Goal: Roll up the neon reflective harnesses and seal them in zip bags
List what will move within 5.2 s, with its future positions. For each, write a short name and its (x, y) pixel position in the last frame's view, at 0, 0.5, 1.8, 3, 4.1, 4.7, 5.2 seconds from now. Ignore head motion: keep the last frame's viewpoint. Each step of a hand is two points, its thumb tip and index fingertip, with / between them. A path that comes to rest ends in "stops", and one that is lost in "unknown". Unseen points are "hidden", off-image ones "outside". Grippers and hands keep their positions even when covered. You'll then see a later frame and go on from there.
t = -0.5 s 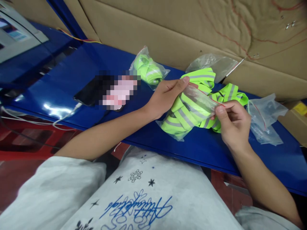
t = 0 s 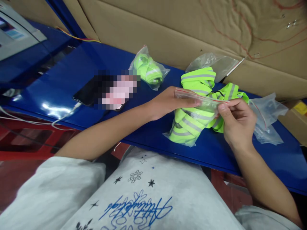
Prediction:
zip bag with neon harness: (191, 118) (189, 117) (191, 129) (192, 130) (200, 125) (211, 108) (211, 95)
left hand: (206, 102)/(204, 99) (201, 99)/(201, 98) (203, 110)/(206, 109) (203, 107)/(202, 108) (207, 103)/(207, 105) (202, 89)/(201, 82) (203, 92)/(197, 102)
right hand: (217, 107)/(221, 107) (217, 107)/(217, 106) (210, 113)/(212, 115) (214, 112)/(215, 114) (219, 111)/(221, 108) (260, 99)/(240, 99) (238, 107)/(231, 87)

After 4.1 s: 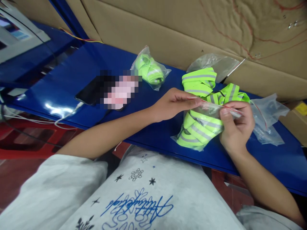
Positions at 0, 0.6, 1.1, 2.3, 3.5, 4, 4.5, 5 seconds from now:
zip bag with neon harness: (201, 126) (212, 109) (212, 95) (184, 70) stops
neon reflective harness with black buckle: (199, 80) (199, 80) (199, 80) (204, 101) (219, 98) (221, 96) (216, 112) (205, 109)
left hand: (207, 103)/(208, 106) (202, 89)/(202, 83) (204, 92)/(198, 103) (192, 109)/(202, 113) (190, 122)/(214, 108) (183, 107)/(195, 108) (192, 124)/(195, 121) (185, 114)/(188, 106)
right hand: (220, 111)/(222, 109) (260, 100)/(241, 100) (238, 107)/(231, 88) (205, 123)/(216, 105) (222, 103)/(218, 98) (242, 113)/(247, 87) (206, 112)/(209, 92) (202, 120)/(198, 108)

